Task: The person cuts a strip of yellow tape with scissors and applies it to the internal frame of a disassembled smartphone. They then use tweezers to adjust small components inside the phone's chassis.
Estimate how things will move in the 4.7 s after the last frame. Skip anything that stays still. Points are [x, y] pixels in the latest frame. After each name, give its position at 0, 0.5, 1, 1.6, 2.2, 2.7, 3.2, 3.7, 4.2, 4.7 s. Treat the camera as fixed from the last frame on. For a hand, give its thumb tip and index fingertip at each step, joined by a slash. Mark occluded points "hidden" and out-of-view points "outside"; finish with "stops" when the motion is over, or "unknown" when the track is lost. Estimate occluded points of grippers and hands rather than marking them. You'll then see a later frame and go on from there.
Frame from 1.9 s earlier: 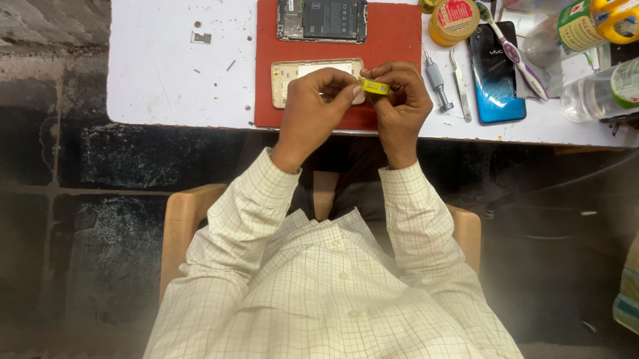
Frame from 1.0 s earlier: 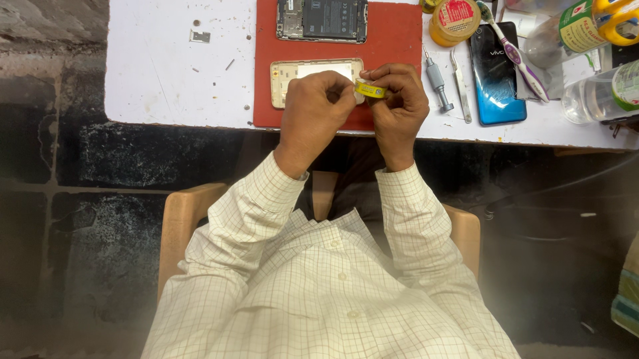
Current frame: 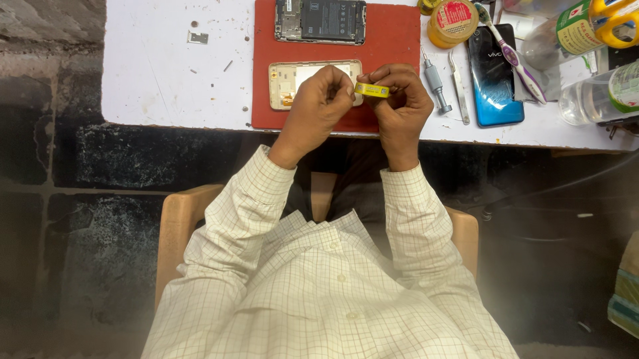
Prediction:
right hand: [365, 87]/[378, 83] [363, 86]/[374, 82] [363, 89]/[373, 81] [365, 88]/[367, 77] [362, 90]/[363, 78] [363, 94]/[363, 82] [375, 98]/[372, 83] [365, 96]/[364, 81] [365, 93]/[366, 79] [363, 98]/[366, 80]

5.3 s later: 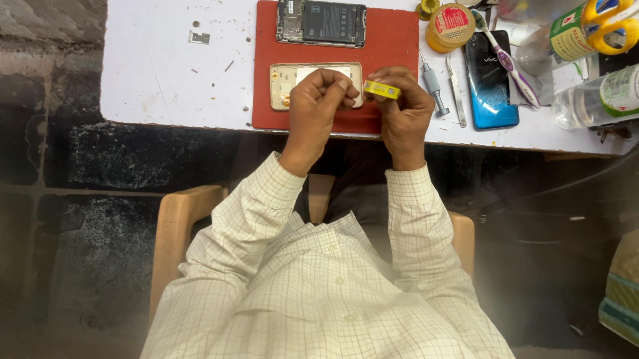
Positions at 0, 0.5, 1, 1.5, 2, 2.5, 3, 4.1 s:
small yellow tape roll: [381, 90] [374, 93] [366, 87] [365, 86] [367, 80] [363, 83] [361, 87] [358, 86]
left hand: [344, 79]/[349, 82] [357, 78]/[348, 86] [346, 75]/[341, 83] [331, 71]/[351, 72] [331, 65]/[339, 72] [345, 72]/[343, 80] [340, 72]/[348, 77] [332, 72]/[342, 74]

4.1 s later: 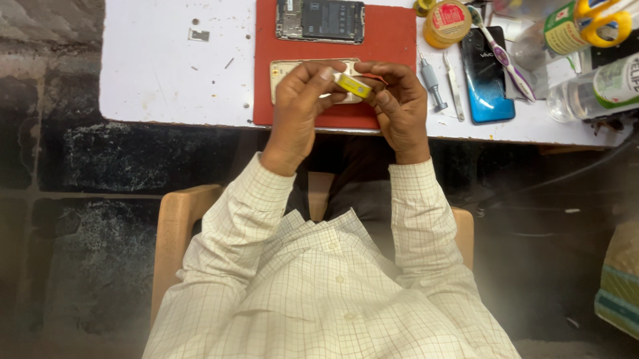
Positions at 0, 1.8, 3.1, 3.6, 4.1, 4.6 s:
small yellow tape roll: [353, 86] [283, 53] [317, 41] [320, 47] [328, 52] [327, 54]
yellow-handled scissors: [595, 22] [601, 79] [306, 159] [302, 144] [307, 131] [307, 130]
left hand: [327, 72]/[337, 74] [252, 52]/[262, 53] [278, 46]/[289, 45] [282, 50]/[296, 47] [286, 57]/[302, 52] [286, 59]/[299, 57]
right hand: [381, 93]/[377, 70] [633, 140]/[621, 121] [310, 201]/[307, 176] [328, 176]/[297, 171] [327, 158]/[302, 159] [322, 159]/[305, 164]

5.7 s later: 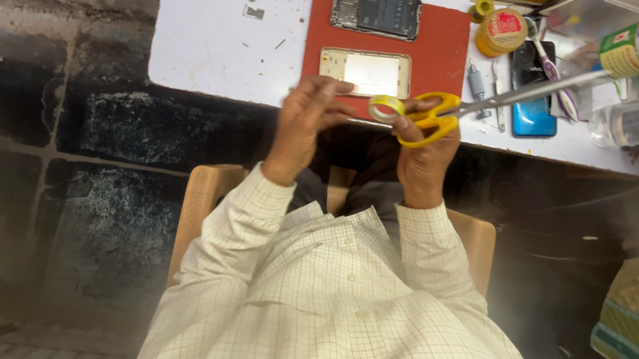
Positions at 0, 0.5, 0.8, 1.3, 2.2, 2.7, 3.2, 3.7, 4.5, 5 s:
small yellow tape roll: [386, 109] [395, 121] [395, 123] [393, 124] [383, 122] [376, 124] [371, 127] [375, 129] [376, 126] [391, 126]
yellow-handled scissors: [484, 105] [483, 115] [483, 116] [482, 117] [472, 120] [447, 141] [436, 147] [460, 137] [466, 133] [478, 120]
left hand: [329, 87]/[337, 87] [230, 99]/[231, 92] [234, 105]/[232, 95] [237, 107]/[223, 90] [278, 117]/[267, 105] [353, 120]/[354, 112] [355, 122]/[353, 125] [358, 122]/[355, 127] [362, 112]/[354, 124] [364, 110]/[378, 122]
right hand: [397, 118]/[425, 104] [408, 130]/[432, 117] [408, 131]/[429, 119] [406, 132]/[427, 120] [392, 133]/[420, 119] [382, 137]/[407, 126] [377, 141]/[401, 128] [384, 141]/[411, 126] [386, 139]/[412, 125] [403, 138]/[422, 120]

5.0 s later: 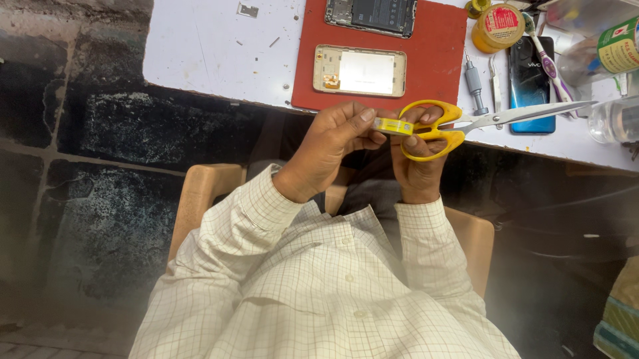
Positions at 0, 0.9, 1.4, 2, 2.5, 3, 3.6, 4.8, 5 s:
small yellow tape roll: [394, 127] [400, 114] [373, 60] [384, 75] [389, 78] [358, 67] [339, 60] [360, 82] [312, 52]
yellow-handled scissors: [484, 121] [469, 108] [374, 162] [370, 149] [367, 150] [475, 93] [476, 65] stops
short strip of clear tape: hidden hidden hidden hidden hidden hidden hidden [369, 102] [383, 88]
left hand: [367, 111]/[382, 122] [353, 100]/[368, 109] [328, 62]/[341, 67] [338, 73]/[353, 77] [341, 76]/[355, 80] [324, 62]/[335, 72] [307, 57]/[317, 62] [352, 91]/[349, 84] [309, 69]/[305, 59]
right hand: [407, 138]/[427, 121] [417, 121]/[423, 107] [398, 204]/[352, 197] [388, 183]/[351, 186] [378, 180]/[351, 187] [450, 125]/[450, 127] [470, 93]/[492, 95] [373, 98]/[381, 100] [384, 90]/[392, 88]

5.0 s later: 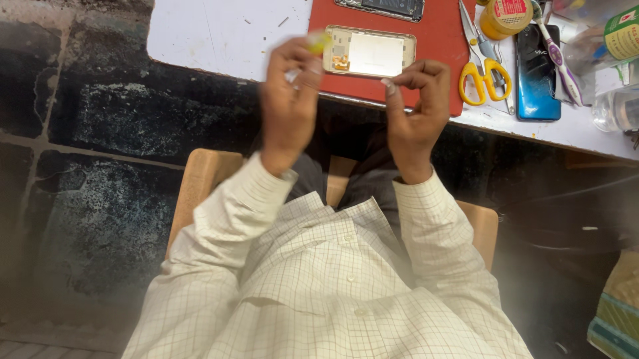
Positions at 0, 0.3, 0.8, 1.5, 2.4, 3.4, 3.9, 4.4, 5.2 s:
small yellow tape roll: [319, 43] [210, 2] [198, 7] [193, 3] stops
gold phone back cover: [369, 53] [369, 53] [369, 53] [386, 27] [389, 35] [385, 34] [387, 36] stops
short strip of clear tape: [386, 82] [405, 61] [417, 47] [435, 26] [449, 56] [381, 7] [383, 9] [379, 12] [372, 14]
left hand: [313, 62]/[309, 52] [220, 17]/[208, 16] [214, 23]/[206, 15] [344, 1]/outside [347, 8]/outside [359, 10]/[366, 11] stops
right hand: [387, 84]/[396, 82] [399, 81]/[412, 63] [395, 72]/[401, 48] [409, 59]/[440, 34] [454, 52]/[461, 45] [385, 7]/[385, 18] [393, 5]/[392, 16] [388, 9]/[391, 18] [383, 13]/[386, 16]

